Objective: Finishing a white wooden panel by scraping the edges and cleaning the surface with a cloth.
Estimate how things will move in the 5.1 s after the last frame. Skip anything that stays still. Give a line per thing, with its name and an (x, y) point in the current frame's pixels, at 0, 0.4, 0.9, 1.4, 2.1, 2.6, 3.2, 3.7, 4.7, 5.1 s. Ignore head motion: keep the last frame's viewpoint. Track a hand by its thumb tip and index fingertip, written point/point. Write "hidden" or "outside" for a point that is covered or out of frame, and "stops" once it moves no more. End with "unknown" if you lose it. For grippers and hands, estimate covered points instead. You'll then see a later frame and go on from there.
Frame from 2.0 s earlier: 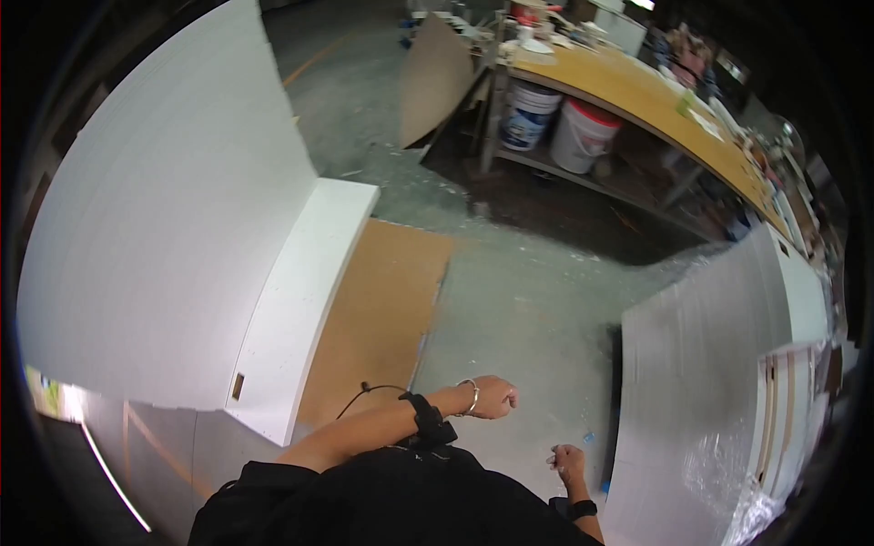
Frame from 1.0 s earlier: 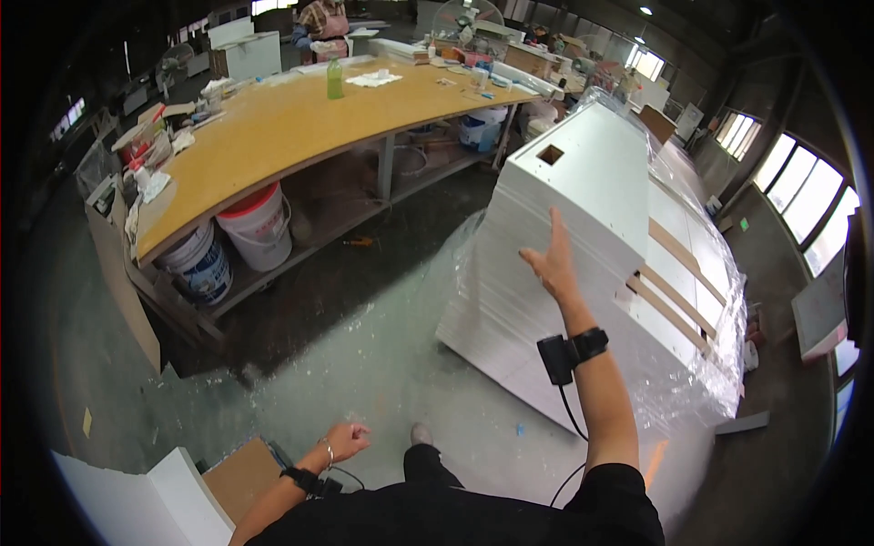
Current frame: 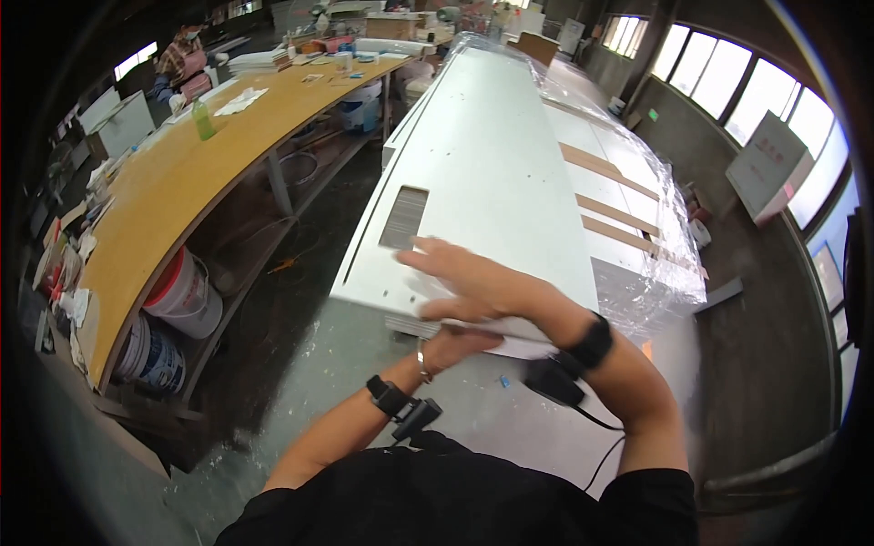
white wooden panel with a rectangular cutout: (485, 184) (470, 218) (307, 232) (282, 201) (173, 203) (165, 175) (185, 124) (219, 140) (245, 141) (256, 145)
left hand: (492, 345)/(497, 329) (498, 379)/(510, 377) (134, 382)/(147, 371) (106, 401)/(112, 388) (85, 370)/(89, 364) (55, 350)/(60, 358) (115, 141)/(111, 147) (131, 130)/(124, 139) (163, 151)/(157, 159) (184, 158)/(180, 166)
right hand: (431, 312)/(409, 250) (629, 303)/(614, 302) (474, 221)/(437, 220) (424, 201)/(410, 184) (251, 148)/(245, 150) (222, 88)/(228, 87) (193, 98)/(191, 86) (295, 112)/(303, 110) (326, 111)/(335, 102) (341, 113)/(346, 104)

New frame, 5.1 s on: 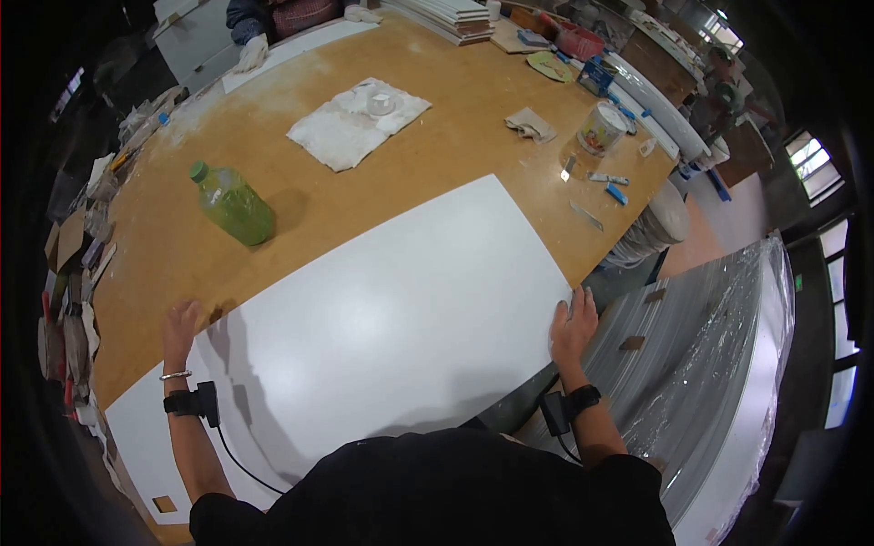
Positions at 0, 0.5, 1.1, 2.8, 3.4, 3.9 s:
white wooden panel with a rectangular cutout: (362, 341) (418, 324) stops
snap-off metal knife blade: (586, 214) (586, 214) (586, 214) (560, 302) (568, 315) (567, 316)
left hand: (200, 303)/(196, 306) (358, 307)/(330, 278) (389, 263)/(352, 249) (378, 281)/(346, 269) stops
right hand: (560, 307)/(579, 289) (606, 302)/(591, 301) (576, 318)/(567, 316) (567, 296)/(556, 293) (572, 306)/(564, 305) (572, 307)/(565, 306)

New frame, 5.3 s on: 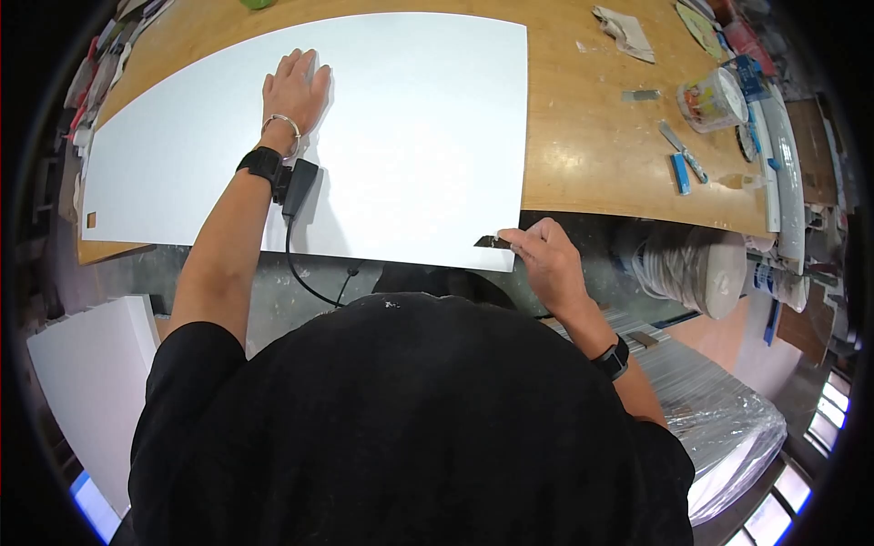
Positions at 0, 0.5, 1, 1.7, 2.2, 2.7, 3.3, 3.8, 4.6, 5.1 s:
snap-off metal knife blade: (496, 243) (606, 172) (552, 144) (561, 153) stops
blue-handled putty knife: (683, 152) (683, 152) (683, 152) (680, 148) (678, 146) (595, 46) (547, 36) (536, 34) (542, 33) (534, 30)
left hand: (323, 71)/(308, 52) (322, 72)/(306, 53) (322, 81)/(308, 60) (309, 71)/(279, 65) (300, 69)/(268, 69) (309, 67)/(277, 68) stops
right hand: (519, 233)/(508, 223) (598, 195)/(594, 183) (568, 154)/(564, 143) (653, 111)/(648, 86) (689, 171)/(687, 149) (605, 72)/(595, 44) (560, 53)/(542, 36) (551, 53)/(535, 40) (558, 51)/(539, 39) (549, 50)/(534, 38)

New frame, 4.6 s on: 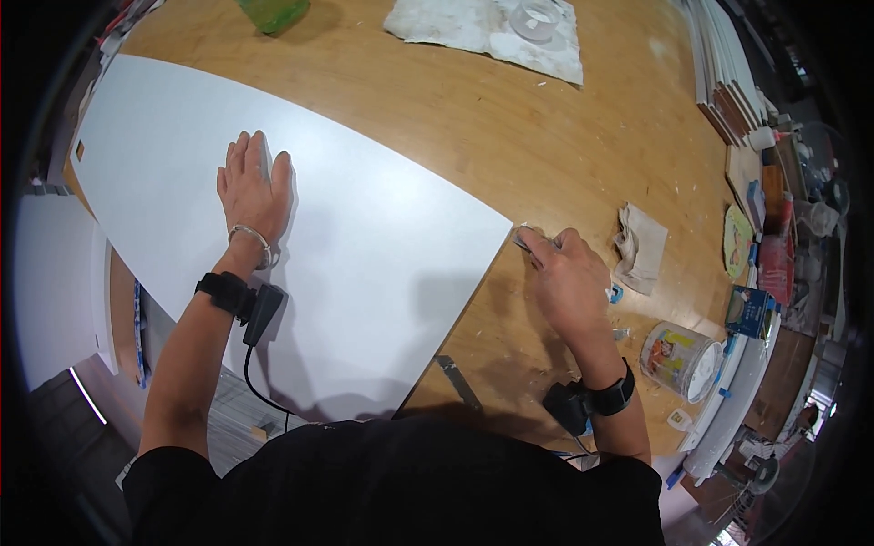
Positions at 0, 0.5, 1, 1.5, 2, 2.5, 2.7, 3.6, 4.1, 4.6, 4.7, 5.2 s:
white wooden panel with a rectangular cutout: (287, 235) (287, 235) (287, 235) (287, 235) (287, 235) (287, 235) (287, 235) (244, 234) (263, 206) (285, 210) (328, 149) (328, 149)
snap-off metal knife blade: (459, 384) (459, 384) (459, 384) (459, 384) (459, 384) (459, 384) (459, 384) (459, 384) (559, 319) (577, 326) stops
blue-handled putty knife: (529, 242) (519, 237) (520, 237) (517, 233) (531, 218) hidden hidden (628, 372) stops
beige folded cloth: (640, 248) (640, 248) (640, 248) (640, 248) (640, 248) (640, 248) (640, 248) (640, 248) (640, 248) (660, 207) (638, 186) (338, 107)
right hand: (541, 259)/(529, 233) (529, 256)/(522, 232) (537, 254)/(523, 230) (538, 254)/(522, 225) (529, 217)/(533, 183) (627, 344)/(641, 324) (637, 346)/(652, 328) (444, 327)/(456, 300) (555, 332)/(579, 308) (640, 215)/(651, 215) (618, 194)/(625, 190) (315, 117)/(339, 96)

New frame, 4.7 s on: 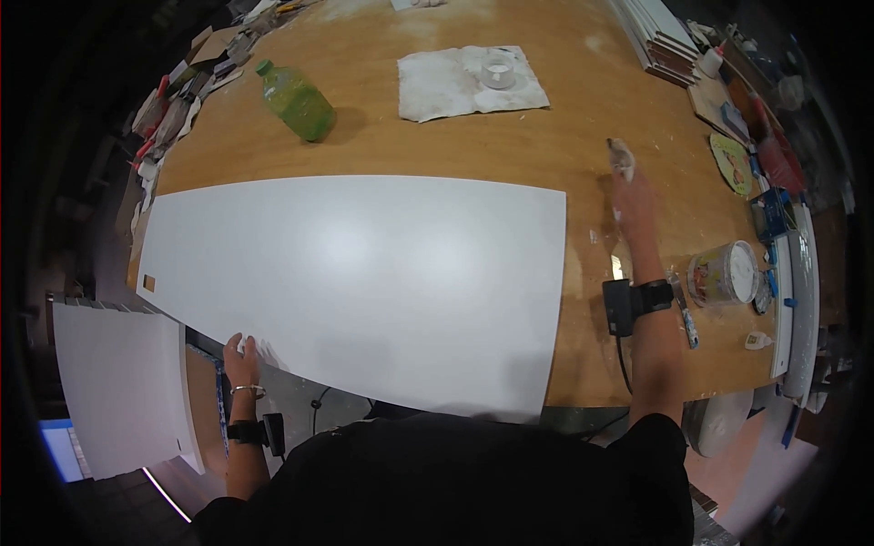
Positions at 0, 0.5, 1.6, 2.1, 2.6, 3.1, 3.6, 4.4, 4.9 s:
beige folded cloth: (621, 158) (388, 183) (466, 370) (449, 370) (454, 259) (565, 267) (218, 178) (149, 257) (200, 297)
left hand: (249, 338)/(240, 336) (277, 232)/(267, 206) (287, 235)/(279, 210) (285, 242)/(278, 215) (285, 244)/(278, 219) (194, 294)/(187, 281) (185, 303)/(178, 287) (181, 307)/(177, 293) (165, 270)/(164, 257)
right hand: (609, 171)/(616, 167) (373, 195)/(385, 176) (454, 382)/(469, 362) (422, 368)/(450, 347) (421, 257)/(446, 232) (549, 264)/(574, 254) (220, 187)/(221, 166) (154, 259)/(150, 253) (214, 309)/(202, 293)

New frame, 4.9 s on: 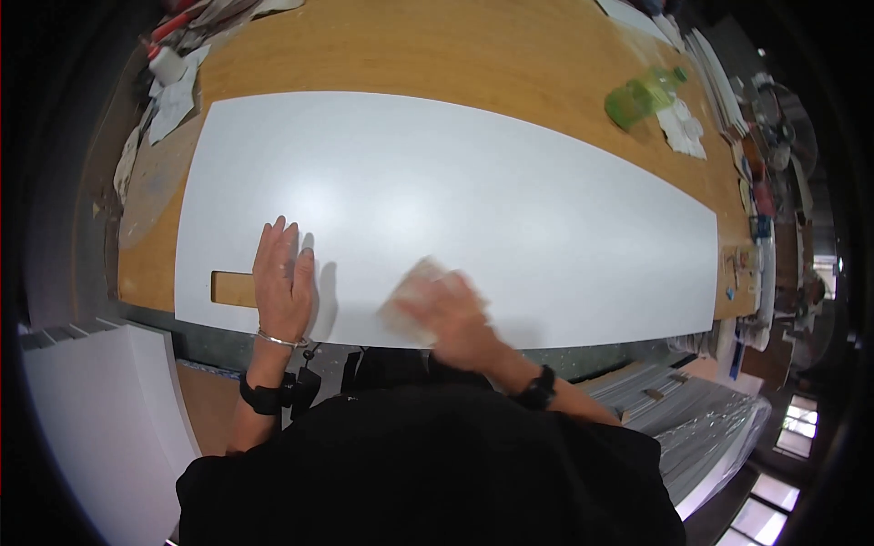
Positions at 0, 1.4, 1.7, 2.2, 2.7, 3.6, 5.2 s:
blue-handled putty knife: (735, 272) (735, 272) (735, 272) (739, 259) (674, 247) (321, 363) (191, 336)
beige folded cloth: (417, 300) (661, 256) stops
left hand: (311, 258)/(297, 229) (595, 248)/(595, 213) (592, 242)/(590, 211) (590, 244)/(589, 215) (644, 270)/(639, 244) (318, 391)/(312, 379) (223, 216)/(230, 180)
right hand: (452, 315)/(425, 292) (651, 267)/(659, 239) (729, 272)/(730, 267) (732, 266)/(736, 260) (683, 255)/(670, 251) (327, 374)/(331, 381) (194, 359)/(192, 330)

